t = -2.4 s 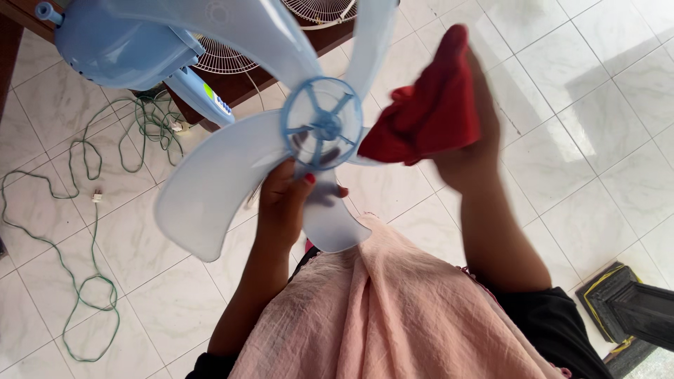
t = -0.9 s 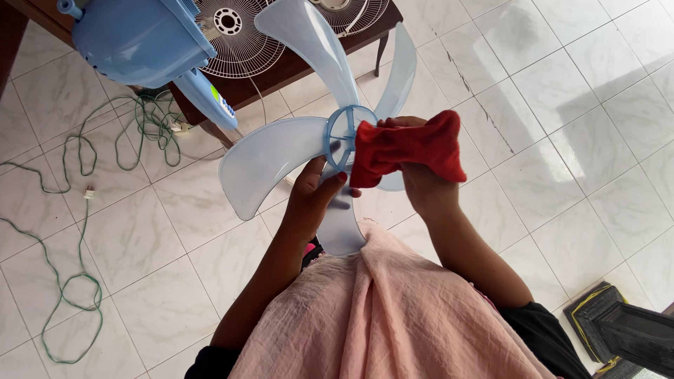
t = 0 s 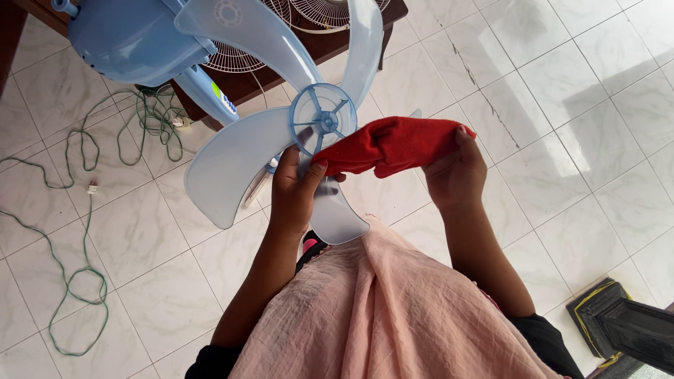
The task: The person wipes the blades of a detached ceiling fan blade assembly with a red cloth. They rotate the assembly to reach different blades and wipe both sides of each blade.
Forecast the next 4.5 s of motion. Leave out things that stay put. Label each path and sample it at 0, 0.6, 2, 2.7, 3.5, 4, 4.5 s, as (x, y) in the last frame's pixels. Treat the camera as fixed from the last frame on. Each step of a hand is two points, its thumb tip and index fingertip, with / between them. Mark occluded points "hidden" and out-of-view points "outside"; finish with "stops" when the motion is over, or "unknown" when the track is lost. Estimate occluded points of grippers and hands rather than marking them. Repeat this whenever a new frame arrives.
translucent blue fan blade assembly: (324, 121) (336, 127) (330, 134) (338, 144) (355, 167) (341, 130) (343, 123)
red cloth: (392, 145) (376, 156) (382, 137) (419, 142) (428, 122) (400, 131) (361, 153)
left hand: (323, 160)/(315, 132) (330, 168)/(327, 135) (319, 166)/(323, 144) (321, 171)/(325, 149) (328, 194)/(337, 167) (323, 160)/(331, 137) (332, 168)/(331, 157)
right hand: (463, 132)/(448, 122) (400, 158)/(405, 138) (435, 140)/(427, 134) (423, 152)/(425, 135) (425, 132)/(434, 108) (406, 151)/(407, 126) (434, 137)/(433, 121)

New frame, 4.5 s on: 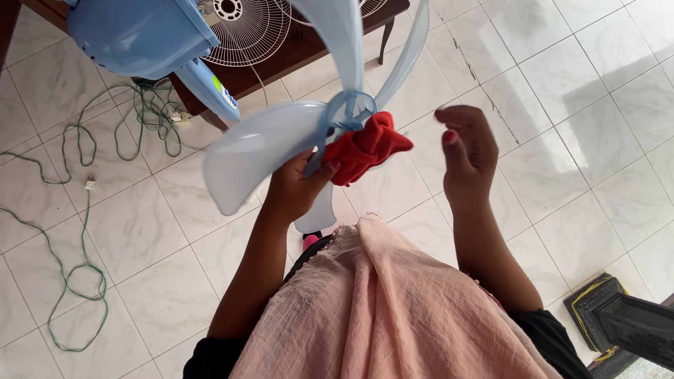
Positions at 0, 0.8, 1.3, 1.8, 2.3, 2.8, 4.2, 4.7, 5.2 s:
translucent blue fan blade assembly: (347, 119) (354, 134) (319, 113) (331, 114) (300, 101) (328, 111) (321, 108) (325, 109) (327, 105)
red cloth: (364, 149) (369, 170) (491, 110) (422, 130) (439, 155) (398, 143) (443, 135) (421, 138) (478, 131)
left hand: (335, 164)/(334, 153) (334, 170)/(335, 147) (312, 150)/(305, 118) (313, 151)/(308, 110) (295, 139)/(287, 109) (316, 147)/(314, 115) (309, 146)/(308, 113) (313, 148)/(316, 118) (315, 144)/(322, 121)
right hand: (439, 133)/(438, 117) (381, 172)/(389, 150) (512, 127)/(511, 103) (413, 158)/(422, 132) (452, 152)/(449, 144) (380, 176)/(391, 151) (437, 146)/(441, 124) (409, 154)/(413, 126) (459, 147)/(462, 134)

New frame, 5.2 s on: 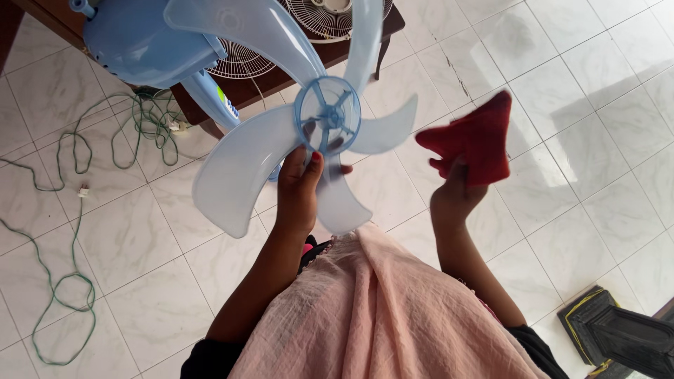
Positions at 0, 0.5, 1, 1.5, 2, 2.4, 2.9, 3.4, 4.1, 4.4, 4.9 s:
translucent blue fan blade assembly: (329, 116) (321, 101) (387, 139) (366, 145) (356, 155) (351, 155) (342, 196) (343, 192) (335, 198) (298, 162) (345, 168)
red cloth: (474, 142) (364, 201) (380, 167) (460, 152) (481, 146) (462, 149) (415, 173) (480, 127) (360, 158) (375, 195) (419, 196)
left hand: (316, 153)/(323, 130) (305, 137)/(319, 121) (356, 178)/(364, 169) (336, 165)/(351, 151) (322, 170)/(336, 162) (316, 164)/(321, 160) (358, 152)/(336, 110) (337, 127)/(351, 102) (308, 117)/(343, 98) (343, 130)/(348, 139) (409, 162)/(404, 158)
right hand: (456, 157)/(458, 145) (375, 242)/(361, 215) (376, 189)/(379, 164) (475, 165)/(465, 146) (483, 151)/(473, 116) (457, 145)/(453, 128) (395, 175)/(397, 167) (468, 144)/(472, 121) (349, 195)/(346, 167) (388, 191)/(376, 187) (405, 198)/(401, 197)

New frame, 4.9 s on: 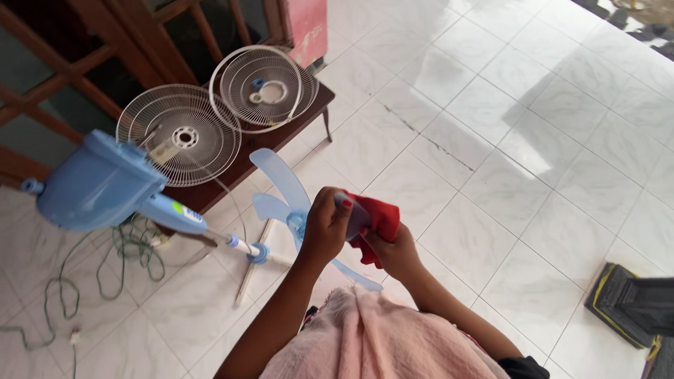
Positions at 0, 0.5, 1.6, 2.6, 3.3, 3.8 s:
translucent blue fan blade assembly: (300, 224) (316, 233) (337, 292) (313, 304) (270, 273) (338, 250)
red cloth: (377, 223) (399, 218) (326, 229) (318, 247) (362, 224) (379, 210)
left hand: (350, 200)/(347, 197) (253, 203)/(237, 186) (291, 224)/(325, 205) (244, 242)/(298, 213) (284, 211)/(302, 209) (330, 217)/(315, 204)
right hand: (364, 230)/(362, 230) (400, 217)/(392, 200) (330, 264)/(318, 231) (327, 281)/(311, 251) (378, 223)/(371, 231) (367, 218)/(366, 209)

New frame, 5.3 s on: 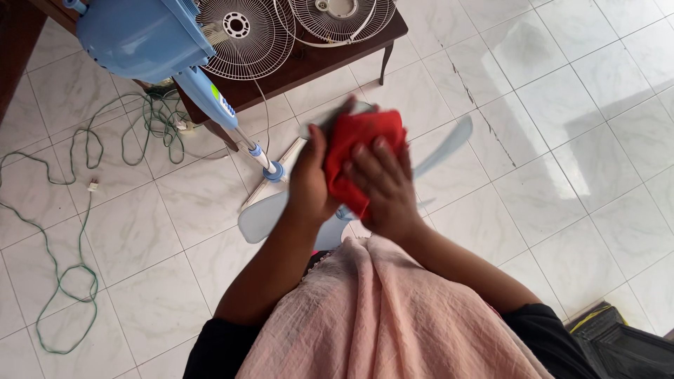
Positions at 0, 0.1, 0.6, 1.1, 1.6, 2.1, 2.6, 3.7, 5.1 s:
translucent blue fan blade assembly: (342, 211) (328, 205) (324, 167) (339, 132) (337, 120) (312, 123) (335, 161) (336, 162) (322, 142)
red cloth: (363, 156) (360, 181) (452, 167) (378, 185) (348, 208) (405, 194) (348, 150) (350, 171) (342, 158)
left hand: (307, 127)/(353, 105) (282, 124)/(324, 96) (248, 107)/(270, 112) (319, 157)/(326, 155) (327, 170)/(340, 133) (309, 146)/(315, 134) (341, 168)/(350, 144) (322, 172)/(348, 170) (280, 184)/(332, 139)
right hand: (355, 191)/(352, 159) (357, 211)/(348, 183) (463, 181)/(460, 176) (375, 197)/(374, 185) (352, 239)/(339, 216) (404, 200)/(400, 197) (341, 212)/(345, 152) (376, 228)/(383, 171) (335, 195)/(332, 156)

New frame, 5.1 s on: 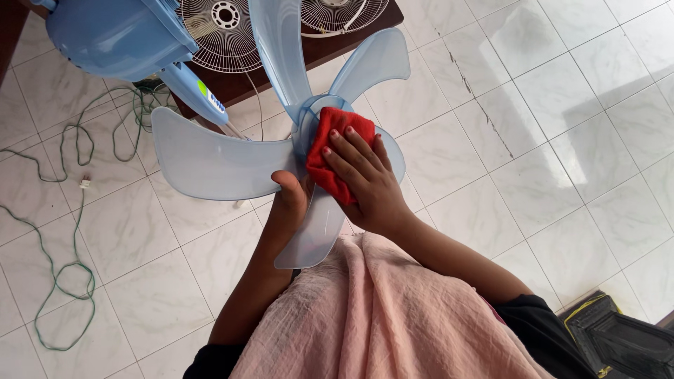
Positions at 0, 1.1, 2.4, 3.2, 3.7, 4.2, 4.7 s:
translucent blue fan blade assembly: (316, 135) (288, 109) (355, 144) (380, 140) (375, 165) (381, 178) (384, 177)
red cloth: (337, 151) (328, 199) (403, 159) (409, 181) (401, 159) (404, 152) (425, 107)
left hand: (273, 179)/(326, 131) (225, 149)/(305, 115) (322, 153)/(352, 145) (367, 170)/(376, 126) (377, 187)/(375, 144) (372, 198)/(379, 178) (367, 207)/(378, 188)
right hand: (331, 189)/(327, 149) (335, 228)/(319, 214) (384, 182)/(387, 162) (426, 165)/(412, 150) (398, 184)/(398, 160) (394, 177)/(394, 149) (408, 138)/(415, 106)

